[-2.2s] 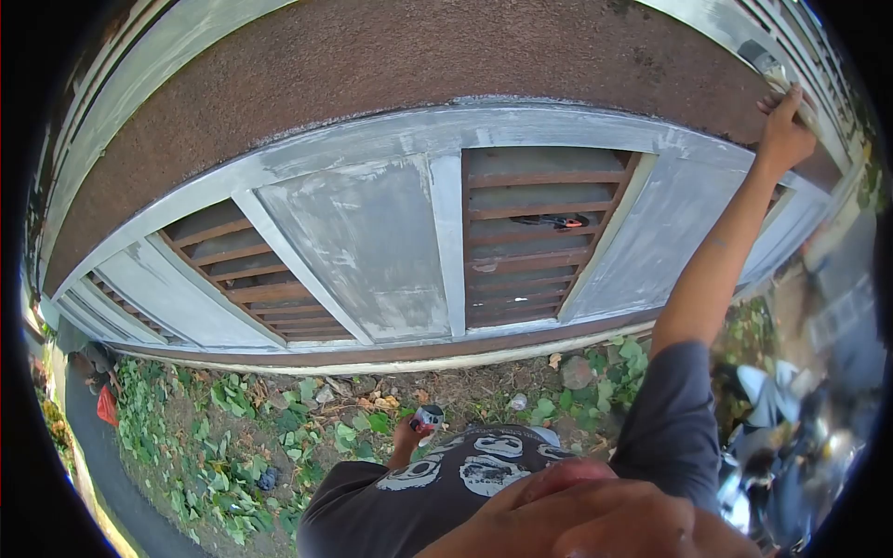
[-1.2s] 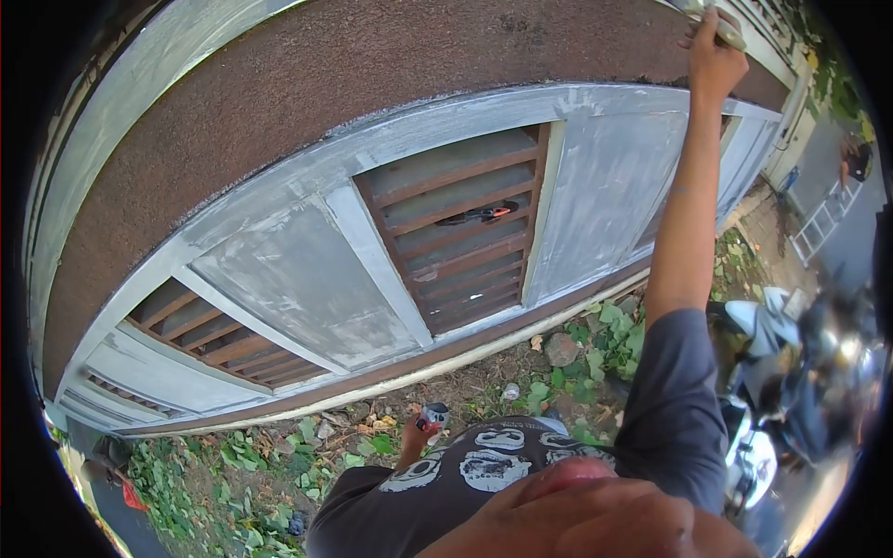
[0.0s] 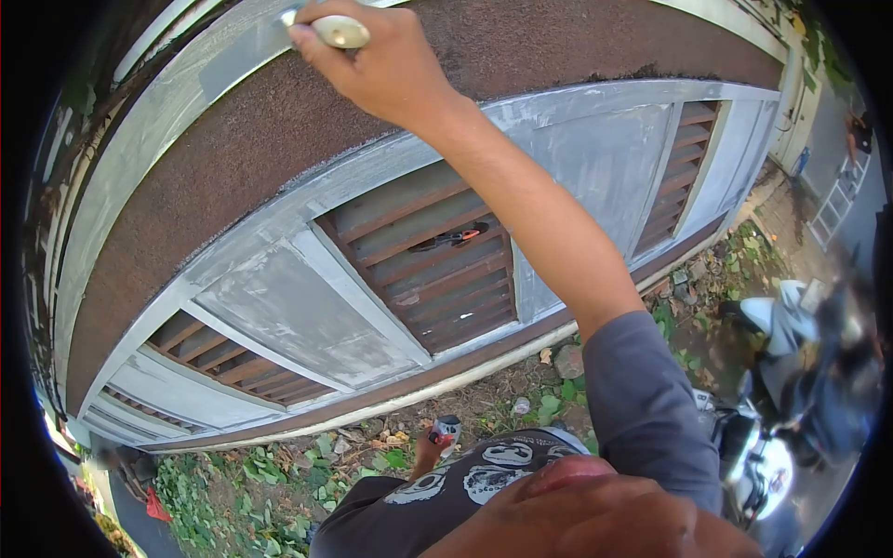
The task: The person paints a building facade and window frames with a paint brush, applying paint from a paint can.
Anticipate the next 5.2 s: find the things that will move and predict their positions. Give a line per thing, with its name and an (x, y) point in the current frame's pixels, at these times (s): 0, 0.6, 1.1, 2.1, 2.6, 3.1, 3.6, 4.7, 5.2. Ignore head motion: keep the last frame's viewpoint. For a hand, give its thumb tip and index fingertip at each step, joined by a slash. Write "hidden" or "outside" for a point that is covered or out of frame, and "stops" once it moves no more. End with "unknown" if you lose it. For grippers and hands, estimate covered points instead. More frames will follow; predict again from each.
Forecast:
paint brush with pale wooden handle: (304, 21) outside (192, 80) (234, 46) (259, 28) (612, 2) (234, 141) hidden (102, 217)
small can of grey paint: (446, 430) (435, 444) (412, 433) (410, 420) (410, 431) (408, 433) (407, 439) (375, 482) (326, 484)
left hand: (452, 441)/(438, 428) (441, 457)/(426, 444) (420, 447)/(401, 432) (416, 435)/(403, 421) (417, 444)/(404, 436) (416, 446)/(402, 434) (415, 451)/(400, 439) (388, 490)/(368, 485) (335, 492)/(322, 484)
right hand: (311, 30)/(327, 18) outside (230, 2)/outside outside outside/(281, 4) outside (254, 137)/(261, 127) (174, 117)/(182, 105) (100, 214)/(109, 207)

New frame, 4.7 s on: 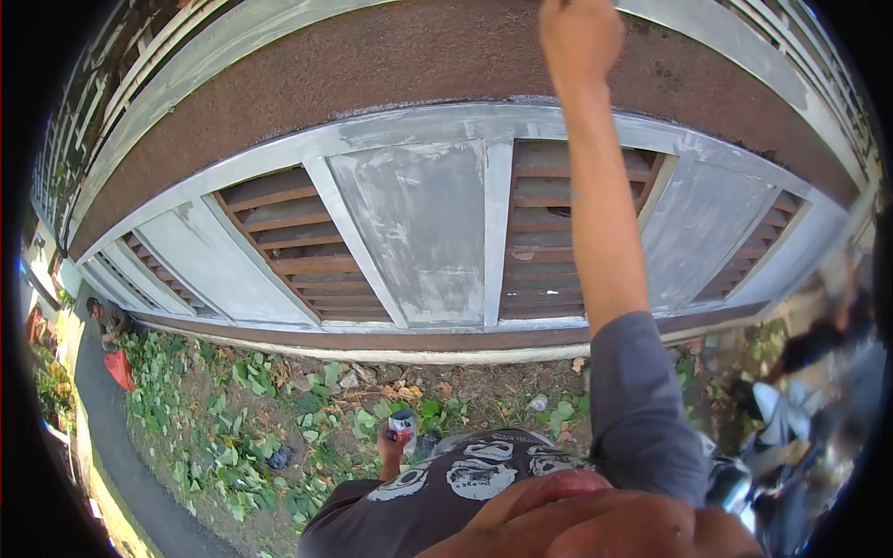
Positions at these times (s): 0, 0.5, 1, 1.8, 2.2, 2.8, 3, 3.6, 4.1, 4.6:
paint brush with pale wooden handle: hidden outside (369, 9) (534, 1) (641, 23) outside outside outside (237, 55) (325, 44)
small can of grey paint: (400, 424) (341, 411) (350, 402) (335, 415) (353, 400) (372, 415) (365, 413) (339, 422) (348, 414) (343, 405)
left hand: (412, 436)/(391, 425) (350, 422)/(336, 410) (354, 416)/(342, 401) (341, 427)/(332, 416) (359, 415)/(345, 398) (381, 429)/(366, 412) (371, 427)/(355, 411) (346, 435)/(331, 421) (352, 427)/(341, 411) (347, 419)/(334, 401)
right hand: outside outside (373, 7)/(381, 3) (541, 4)/(550, 6) (648, 17)/(644, 23) outside outside outside (255, 36)/(263, 30) (300, 26)/(314, 19)

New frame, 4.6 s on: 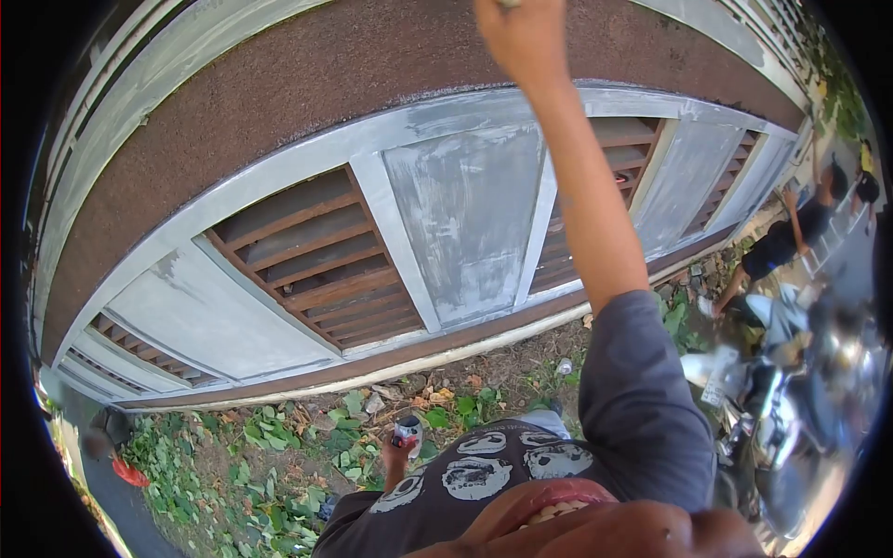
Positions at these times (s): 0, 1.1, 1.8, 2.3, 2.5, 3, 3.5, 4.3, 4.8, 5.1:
paint brush with pale wooden handle: (508, 3) (170, 88) (109, 165) (429, 285) (583, 244) (758, 77) (749, 154) (715, 256) (715, 273) (694, 266)
small can of grey paint: (407, 430) (412, 427) (384, 429) (434, 398) (457, 381) (506, 370) (578, 360) (641, 302) (666, 288) (661, 280)
left hand: (418, 443)/(395, 430) (424, 440)/(404, 429) (398, 441)/(377, 430) (441, 414)/(421, 395) (462, 399)/(444, 377) (514, 387)/(492, 370) (583, 376)/(563, 360) (639, 322)/(630, 292) (658, 306)/(658, 272) (656, 299)/(653, 267)
right hand: outside (170, 93)/(181, 81) (112, 181)/(115, 172) (436, 284)/(432, 284) (613, 230)/(602, 238) (744, 55)/(731, 47) (733, 48)/(726, 45) (734, 247)/(726, 250) (729, 269)/(724, 272) (699, 264)/(697, 267)

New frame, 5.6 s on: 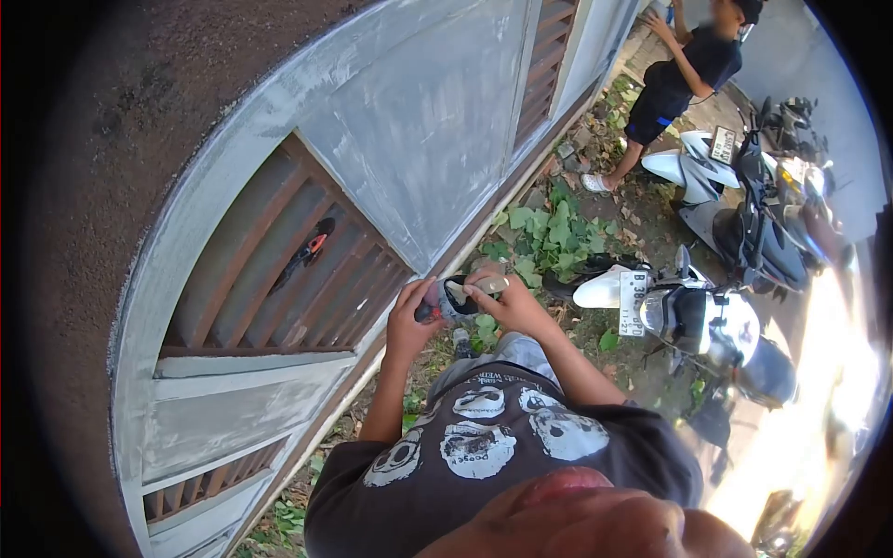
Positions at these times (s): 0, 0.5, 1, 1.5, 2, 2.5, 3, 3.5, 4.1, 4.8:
paint brush with pale wooden handle: (467, 290) (473, 261) (521, 226) (536, 204) (538, 210) (539, 209) (548, 211) (558, 220) (566, 209) (581, 187)
small can of grey paint: (449, 299) (454, 275) (491, 248) (497, 236) (489, 256) (482, 263) (495, 256) (503, 254) (520, 243) (512, 240)
left hand: (447, 325)/(432, 279) (459, 300)/(435, 260) (493, 273)/(469, 233) (493, 267)/(469, 231) (491, 282)/(463, 254) (486, 288)/(456, 263) (494, 285)/(466, 254) (502, 286)/(475, 252) (516, 272)/(495, 236) (508, 269)/(488, 235)
right hand: (468, 293)/(469, 290) (471, 266)/(469, 263) (520, 225)/(516, 225) (546, 193)/(543, 199) (549, 201)/(546, 204) (554, 196)/(548, 198) (570, 196)/(560, 192) (581, 215)/(576, 216) (585, 199)/(582, 200) (605, 176)/(600, 177)

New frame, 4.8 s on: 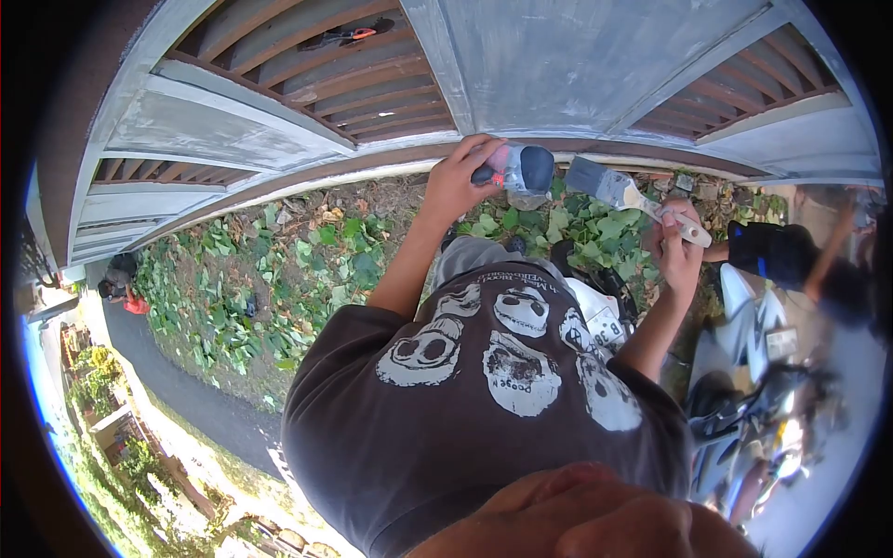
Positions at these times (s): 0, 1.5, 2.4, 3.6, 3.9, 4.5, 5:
small can of grey paint: (523, 169) (436, 170) (433, 188) (438, 212) (442, 213) (470, 195) (446, 212)
left hand: (497, 189)/(504, 142) (428, 190)/(421, 154) (435, 205)/(418, 179) (442, 231)/(423, 205) (446, 232)/(432, 207) (472, 216)/(456, 188) (453, 228)/(435, 207)

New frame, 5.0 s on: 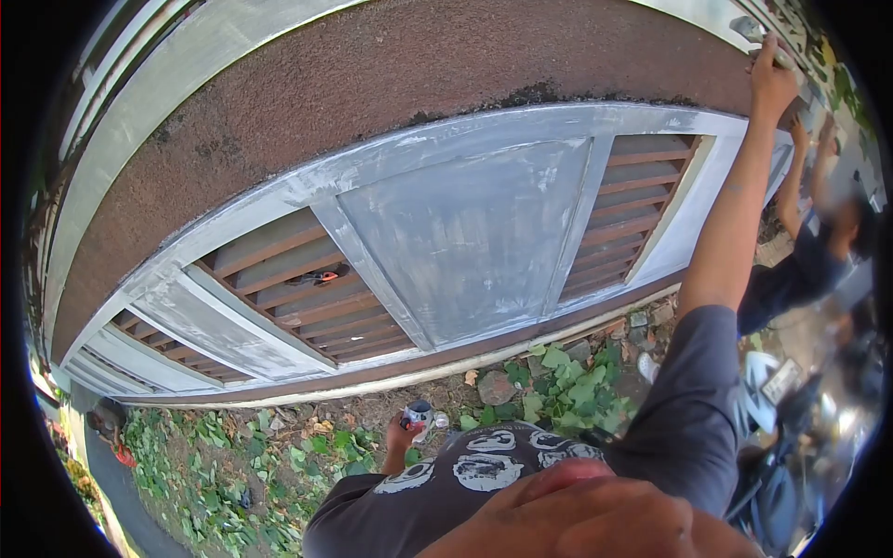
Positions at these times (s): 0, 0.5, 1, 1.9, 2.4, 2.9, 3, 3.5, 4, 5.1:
paint brush with pale wooden handle: (763, 43) outside (751, 24) outside (405, 21) outside outside (504, 3) (746, 39) (741, 42)
small can of grey paint: (416, 416) (439, 394) (430, 410) (406, 431) (378, 420) (369, 435) (373, 436) (390, 427) (395, 428) (414, 447)
left hand: (424, 428)/(407, 412) (444, 410)/(428, 392) (437, 421)/(419, 404) (414, 442)/(395, 427) (384, 433)/(370, 417) (378, 447)/(364, 433) (380, 446)/(366, 435) (399, 437)/(386, 426) (408, 441)/(389, 429) (427, 456)/(407, 446)
right hand: (762, 31)/(755, 30) outside (744, 8)/(741, 9) outside outside outside outside outside (736, 24)/(724, 25) (742, 36)/(743, 35)

